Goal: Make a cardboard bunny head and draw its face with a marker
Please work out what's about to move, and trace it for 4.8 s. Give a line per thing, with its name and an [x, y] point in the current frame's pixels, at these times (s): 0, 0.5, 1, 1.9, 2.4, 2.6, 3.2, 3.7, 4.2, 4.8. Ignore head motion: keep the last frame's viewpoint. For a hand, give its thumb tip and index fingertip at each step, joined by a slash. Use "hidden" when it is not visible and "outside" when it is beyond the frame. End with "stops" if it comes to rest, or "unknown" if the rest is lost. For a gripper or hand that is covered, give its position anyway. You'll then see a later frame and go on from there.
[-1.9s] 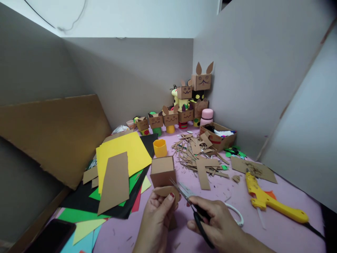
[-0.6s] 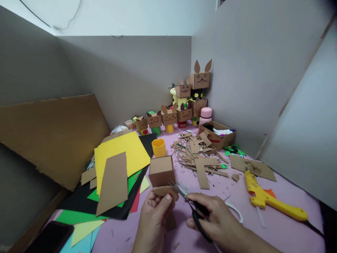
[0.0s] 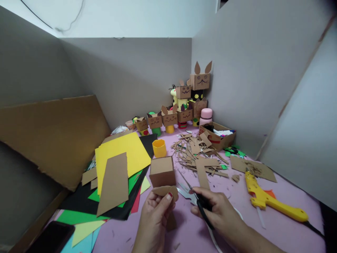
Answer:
black-handled scissors: [196, 197] [204, 179] [205, 178] [209, 177] stops
cardboard bunny ear: [166, 192] [166, 191] [170, 192] [187, 187] [185, 196] [188, 194] [169, 165] stops
cardboard bunny ear: hidden hidden hidden [174, 201] [175, 205] [175, 202] [152, 167] stops
left hand: [172, 193]/[167, 190] [174, 192]/[169, 188] [177, 194]/[175, 190] [184, 201]/[178, 188] [186, 204]/[187, 207] [182, 204]/[183, 198] [152, 169]/[156, 158] [152, 171]/[159, 160] [152, 171]/[151, 156] [150, 172]/[152, 159]
right hand: [192, 209]/[187, 199] [203, 189]/[201, 171] [201, 180]/[197, 178] [187, 191]/[191, 193] [184, 198]/[185, 199] [186, 193]/[190, 197] [169, 163]/[170, 165] [168, 166]/[168, 165] stops

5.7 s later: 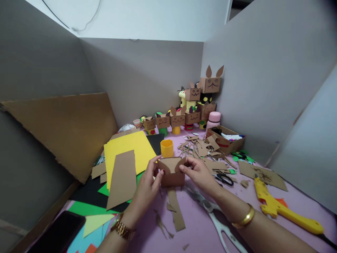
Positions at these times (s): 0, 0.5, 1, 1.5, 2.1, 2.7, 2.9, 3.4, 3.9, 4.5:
right hand: [179, 166]/[179, 168] [179, 167]/[179, 169] [179, 169]/[181, 175] [179, 167]/[183, 175] [181, 166]/[182, 176] [181, 166]/[186, 176] [182, 164]/[186, 174] [181, 166]/[181, 175] stops

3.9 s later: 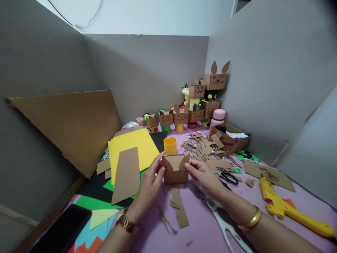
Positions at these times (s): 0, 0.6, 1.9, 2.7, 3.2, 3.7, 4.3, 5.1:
small cardboard box: [175, 171] [175, 171] [175, 171] [175, 171] [175, 171] [175, 171] [180, 172] outside
cardboard bunny ear: [184, 162] [184, 162] [184, 162] [184, 162] [184, 161] [183, 161] [193, 163] outside
cardboard bunny ear: [167, 164] [168, 164] [163, 163] [165, 200] [163, 207] [163, 203] stops
left hand: [164, 166]/[165, 153] [165, 168]/[167, 159] [162, 166]/[163, 158] [157, 201]/[163, 206] [151, 209]/[158, 211] [163, 178]/[161, 175] [176, 179]/[180, 171] outside
right hand: [185, 163]/[185, 172] [184, 164]/[185, 173] [185, 164]/[183, 172] [185, 163]/[183, 171] [185, 163]/[183, 171] [185, 163]/[183, 170] [194, 165]/[197, 177] outside

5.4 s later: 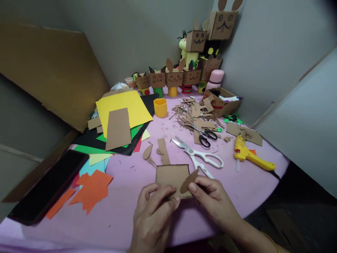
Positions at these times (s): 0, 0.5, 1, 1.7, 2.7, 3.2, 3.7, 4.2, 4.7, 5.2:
cardboard bunny ear: [189, 181] [189, 182] [189, 182] [189, 182] [191, 188] [193, 189] [190, 186] [189, 190] stops
left hand: [169, 201]/[180, 201] [170, 202]/[180, 201] [171, 205]/[180, 198] [173, 205]/[183, 205] [173, 201]/[182, 203] [178, 196]/[184, 197] [179, 198]/[181, 197] [176, 198]/[180, 193] [176, 198]/[182, 200] [178, 198]/[182, 199]
right hand: [188, 184]/[189, 198] [188, 184]/[191, 202] [188, 184]/[189, 201] [188, 185]/[188, 200] [192, 194]/[181, 195] [191, 193]/[183, 188] [190, 188]/[187, 197] [191, 191]/[184, 200] stops

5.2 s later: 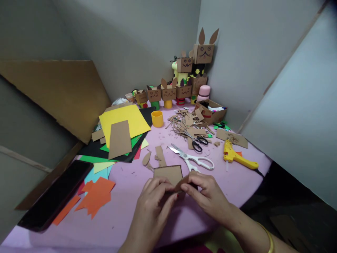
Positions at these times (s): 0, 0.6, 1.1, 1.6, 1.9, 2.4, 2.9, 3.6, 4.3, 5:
cardboard bunny ear: [146, 158] [146, 158] [146, 158] [146, 157] [142, 163] [156, 186] [158, 189] [152, 201] [152, 194] [157, 192]
left hand: [173, 193]/[177, 194] [170, 192]/[170, 180] [144, 178]/[142, 159] [150, 158]/[147, 153] [143, 165]/[146, 168] [158, 187]/[159, 193] [160, 192]/[163, 197] [151, 202]/[158, 199] [153, 196]/[159, 190] [158, 195]/[162, 194]
right hand: [181, 186]/[178, 193] [179, 201]/[183, 161] [177, 198]/[179, 157] [177, 198]/[179, 159] [178, 198]/[178, 159] [178, 198]/[179, 160] [178, 197]/[178, 160] [189, 199]/[189, 188] [174, 197]/[165, 194] [174, 199]/[166, 197]

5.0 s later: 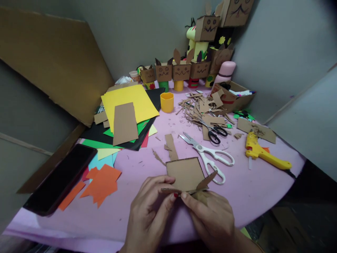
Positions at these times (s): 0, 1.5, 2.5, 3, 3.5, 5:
left hand: [171, 194]/[178, 194] [173, 193]/[180, 194] [174, 192]/[180, 194] [175, 192]/[181, 195] [173, 194]/[184, 194] [186, 197]/[171, 162]
right hand: [192, 200]/[182, 198] [192, 201]/[182, 199] [191, 202]/[182, 199] [190, 202]/[182, 200] [192, 203]/[182, 201] [218, 185]/[220, 167]

